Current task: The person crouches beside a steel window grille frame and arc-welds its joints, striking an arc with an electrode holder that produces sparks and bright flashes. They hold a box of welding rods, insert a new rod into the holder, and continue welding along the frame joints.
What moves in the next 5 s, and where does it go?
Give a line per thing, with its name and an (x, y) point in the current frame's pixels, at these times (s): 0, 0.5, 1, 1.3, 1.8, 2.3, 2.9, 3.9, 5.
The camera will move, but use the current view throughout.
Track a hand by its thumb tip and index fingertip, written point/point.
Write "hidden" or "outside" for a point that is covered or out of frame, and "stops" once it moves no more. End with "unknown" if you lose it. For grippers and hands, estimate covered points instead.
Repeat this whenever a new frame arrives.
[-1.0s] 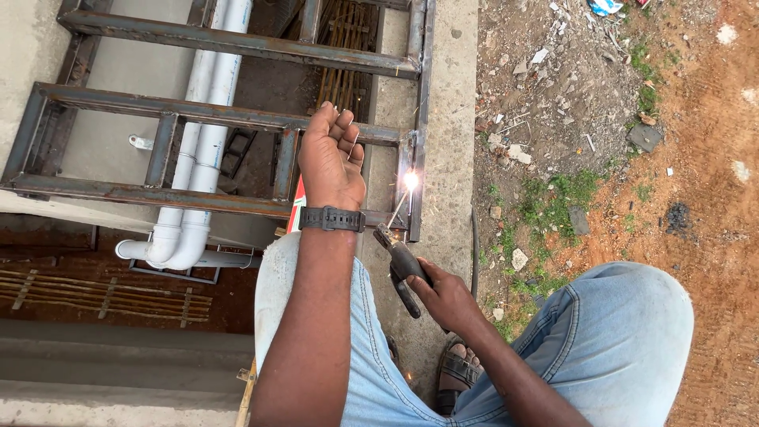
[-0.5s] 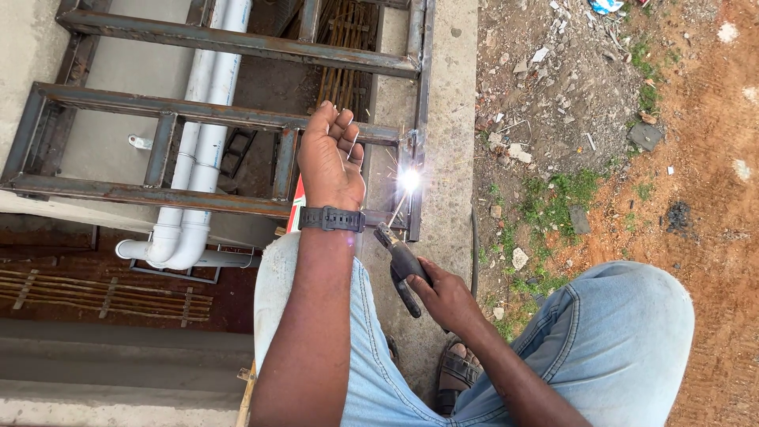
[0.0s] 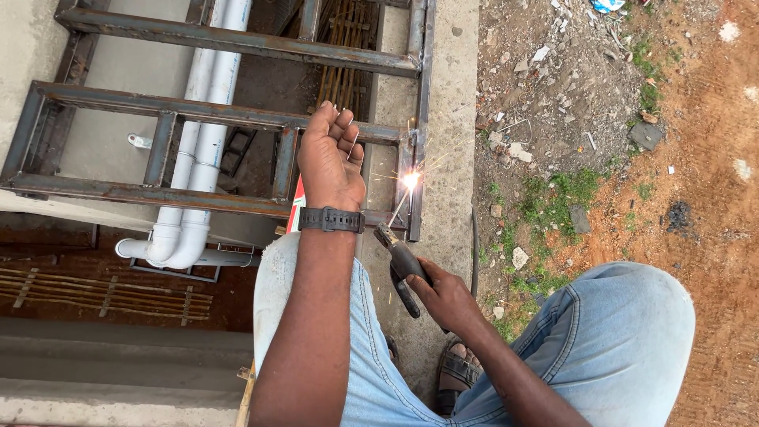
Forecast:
black electrode holder with welding rod: (403, 262) (403, 261) (404, 261) (403, 260) (403, 260) (403, 259) (403, 260) (403, 259) (402, 284)
right hand: (411, 278)/(418, 259) (410, 278)/(418, 258) (410, 279)/(418, 258) (410, 278)/(417, 258) (411, 278)/(419, 258) (410, 277)/(420, 259) (411, 278)/(418, 259) (410, 276)/(418, 257) (411, 300)/(416, 278)

